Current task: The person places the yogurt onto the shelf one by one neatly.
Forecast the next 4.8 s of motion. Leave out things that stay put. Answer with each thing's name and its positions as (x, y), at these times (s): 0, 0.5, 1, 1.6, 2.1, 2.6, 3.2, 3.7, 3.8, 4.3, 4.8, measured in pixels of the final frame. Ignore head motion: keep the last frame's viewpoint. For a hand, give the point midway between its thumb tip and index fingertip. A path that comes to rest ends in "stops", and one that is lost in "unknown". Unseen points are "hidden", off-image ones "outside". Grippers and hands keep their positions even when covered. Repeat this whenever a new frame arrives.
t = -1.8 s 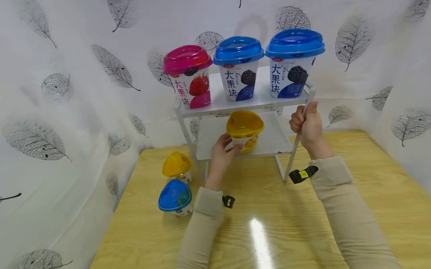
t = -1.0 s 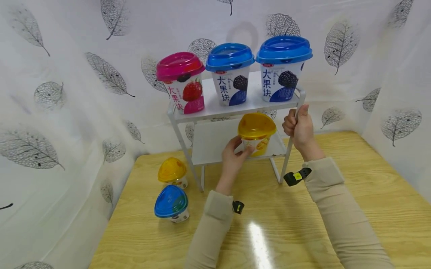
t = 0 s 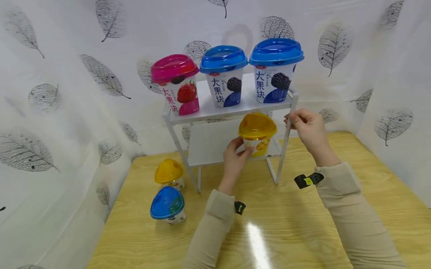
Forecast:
yogurt cup with yellow lid: (257, 133) (266, 132) stops
left hand: (249, 142) (258, 141) (259, 140) (260, 139) (260, 139) (258, 138) (234, 156) (194, 174) (187, 176) (164, 185) (167, 191)

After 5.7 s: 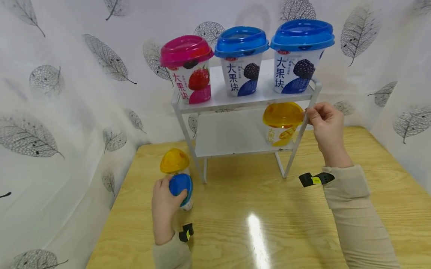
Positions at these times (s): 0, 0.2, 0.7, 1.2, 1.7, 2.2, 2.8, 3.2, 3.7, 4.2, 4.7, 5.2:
left hand: (178, 183) (178, 181) (180, 179) (186, 183) (193, 177) (195, 182) (186, 180) (180, 184) (185, 185) (178, 185) (180, 188) (174, 188)

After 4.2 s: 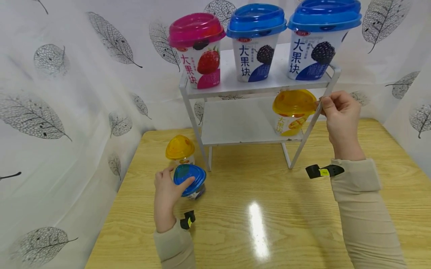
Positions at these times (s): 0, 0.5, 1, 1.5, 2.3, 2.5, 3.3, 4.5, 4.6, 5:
yogurt cup with blue lid: (191, 181) (192, 180) (194, 180) (194, 181) (195, 181) (197, 181) (231, 164) (249, 118) (250, 118) (255, 117)
left hand: (183, 173) (185, 176) (180, 176) (184, 187) (193, 182) (195, 182) (227, 165) (243, 123) (244, 123) (249, 121)

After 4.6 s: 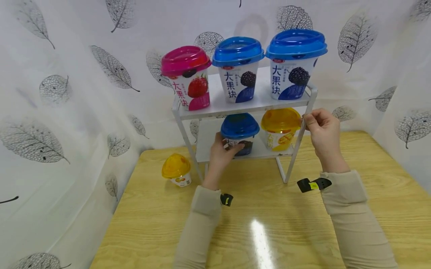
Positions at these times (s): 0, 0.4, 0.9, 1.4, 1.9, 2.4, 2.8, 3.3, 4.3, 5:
left hand: (235, 138) (239, 136) (239, 139) (229, 149) (222, 167) (205, 177) (183, 171) (176, 160) (180, 165) (179, 164)

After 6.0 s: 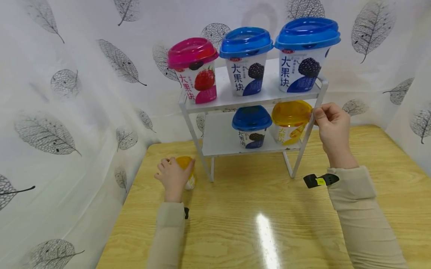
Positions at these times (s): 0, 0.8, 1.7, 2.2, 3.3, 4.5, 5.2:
yogurt cup with yellow lid: (184, 172) (187, 176) (184, 177) (183, 178) (203, 177) (214, 141) (216, 134)
left hand: (183, 160) (189, 164) (177, 171) (181, 181) (201, 181) (215, 154) (213, 154)

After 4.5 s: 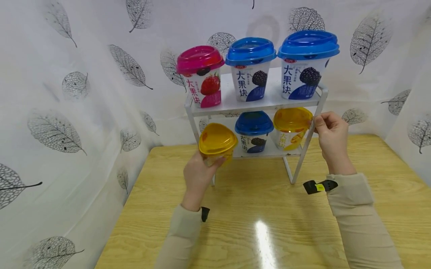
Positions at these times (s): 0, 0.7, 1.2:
yogurt cup with yellow lid: (218, 144) (219, 137) (218, 135)

